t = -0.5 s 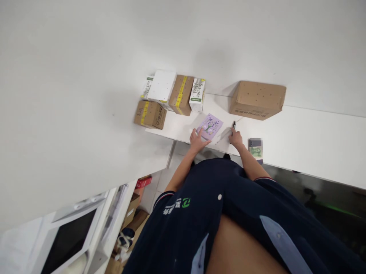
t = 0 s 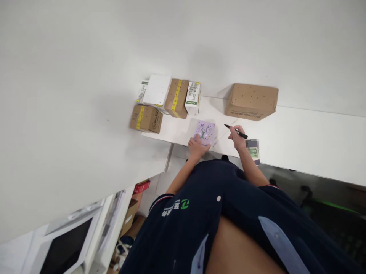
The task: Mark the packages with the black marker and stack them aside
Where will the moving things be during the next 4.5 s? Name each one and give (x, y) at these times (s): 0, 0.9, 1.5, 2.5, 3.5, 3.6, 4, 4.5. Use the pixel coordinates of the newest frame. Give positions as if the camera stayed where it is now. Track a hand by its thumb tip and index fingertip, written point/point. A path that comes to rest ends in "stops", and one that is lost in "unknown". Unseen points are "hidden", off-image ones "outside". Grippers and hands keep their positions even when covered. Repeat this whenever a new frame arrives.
purple patterned box: (205, 133) (204, 134) (204, 134) (206, 134) (204, 127) (204, 127) (201, 125) (201, 125)
black marker: (236, 132) (224, 131) (215, 131) (222, 135) stops
smartphone: (253, 151) (253, 151) (253, 151) (253, 151) (242, 147) (236, 145) (212, 137) (206, 141)
left hand: (210, 145)/(197, 134) (212, 148)/(210, 137) (211, 148)/(210, 137) (211, 147)/(210, 137) (205, 141)/(207, 133) (205, 141)/(206, 133) (202, 138)/(207, 137) (198, 137)/(202, 140)

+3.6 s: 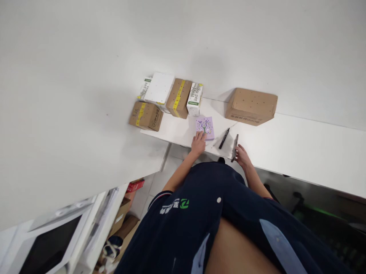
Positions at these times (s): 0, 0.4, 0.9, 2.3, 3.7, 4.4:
purple patterned box: (205, 128) (203, 126) (203, 126) (203, 126) (205, 130) (263, 95)
smartphone: (235, 148) (213, 138) (206, 142) (217, 138) (255, 157) (255, 157)
left hand: (204, 143)/(206, 134) (202, 139)/(207, 139) (198, 137)/(202, 141) (203, 135)/(205, 137) (207, 134)/(197, 130) (201, 123)/(197, 116)
right hand: (234, 146)/(236, 144) (217, 136)/(212, 140) (211, 135)/(204, 142) (223, 135)/(213, 137) (204, 141)/(214, 129) (269, 104)/(286, 92)

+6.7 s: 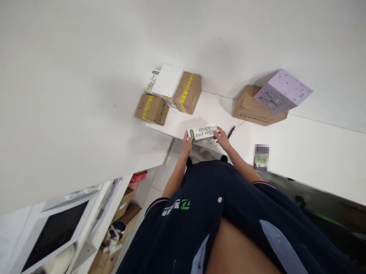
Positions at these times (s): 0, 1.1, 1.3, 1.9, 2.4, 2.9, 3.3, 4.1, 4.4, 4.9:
black marker: (230, 132) (230, 132) (230, 132) (230, 132) (230, 132) (230, 132) (229, 136) (245, 133) (224, 132) (220, 133)
slim white box with green text and yellow logo: (202, 133) (205, 142) (205, 139) (208, 136) (207, 134) (206, 132) (207, 132) (206, 132) stops
left hand: (193, 136)/(187, 130) (194, 146)/(195, 141) (193, 145)/(191, 134) (197, 144)/(192, 131) (198, 142)/(192, 129) (200, 138)/(193, 126) (201, 140)/(199, 131) (206, 139)/(208, 136) stops
right hand: (213, 131)/(213, 127) (215, 144)/(216, 139) (216, 145)/(214, 135) (218, 143)/(217, 132) (217, 141)/(217, 129) (214, 137)/(216, 125) (229, 137)/(228, 130) (238, 128)/(241, 131) (215, 129)/(214, 128) (210, 132)/(211, 133)

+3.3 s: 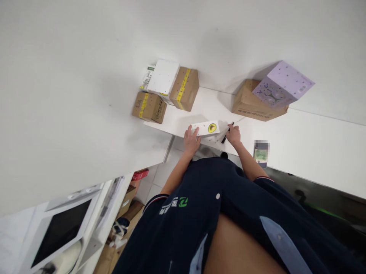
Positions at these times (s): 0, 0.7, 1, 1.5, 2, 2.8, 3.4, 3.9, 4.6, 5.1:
black marker: (228, 133) (244, 129) (222, 129) (218, 131) (218, 130) (226, 131) (223, 131) stops
smartphone: (261, 153) (261, 153) (261, 153) (261, 153) (261, 153) (261, 153) (261, 151) (256, 149) (215, 138) (213, 142)
slim white box with green text and yellow logo: (205, 129) (204, 129) (203, 130) (202, 130) (202, 130) (204, 129) (204, 129) (204, 129) (198, 130) (197, 129)
left hand: (200, 137)/(198, 128) (205, 137)/(207, 133) stops
right hand: (228, 133)/(227, 126) (237, 125)/(240, 127) (213, 126)/(213, 125) (208, 130)/(210, 130) (208, 129)/(210, 129) (224, 135)/(227, 138) (251, 155)/(268, 151) (248, 152)/(261, 149) (224, 132)/(210, 135) (220, 136)/(208, 138)

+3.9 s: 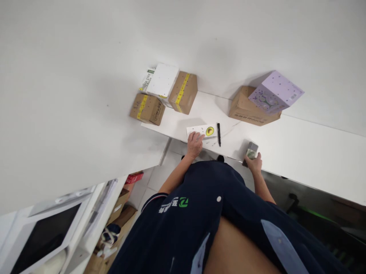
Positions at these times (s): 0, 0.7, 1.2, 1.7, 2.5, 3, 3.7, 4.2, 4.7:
smartphone: (251, 152) (213, 141) (211, 144) (207, 143) (209, 142) (207, 145) (225, 141) (241, 148) (243, 151)
slim white box with green text and yellow logo: (201, 132) (195, 133) (195, 132) (192, 132) (194, 132) (197, 132) (202, 132) stops
right hand: (244, 155)/(256, 152) (221, 135)/(207, 137) (218, 139)/(205, 141) (214, 137)/(201, 140) (215, 136)/(202, 138) (212, 137)/(200, 141) (227, 137)/(222, 136) (237, 151)/(245, 145) (213, 142)/(213, 127)

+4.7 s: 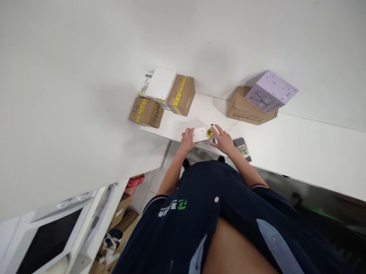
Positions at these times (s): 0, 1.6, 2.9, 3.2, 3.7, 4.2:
black marker: (213, 128) (213, 135) (226, 129) (224, 131) stops
slim white box with green text and yellow logo: (202, 135) (218, 95) stops
long brown box with yellow tape: (181, 94) (181, 95) (201, 133) (198, 133) (200, 138) (200, 136)
left hand: (197, 141)/(195, 128) (185, 111)/(171, 101) (188, 145)/(187, 135) (181, 142)/(180, 143) (185, 143)/(186, 142) (185, 143)/(184, 141)
right hand: (212, 142)/(212, 128) (214, 143)/(217, 139) (219, 132)/(219, 132) (218, 138)/(218, 136) (218, 135)/(219, 137) (218, 135)/(219, 135)

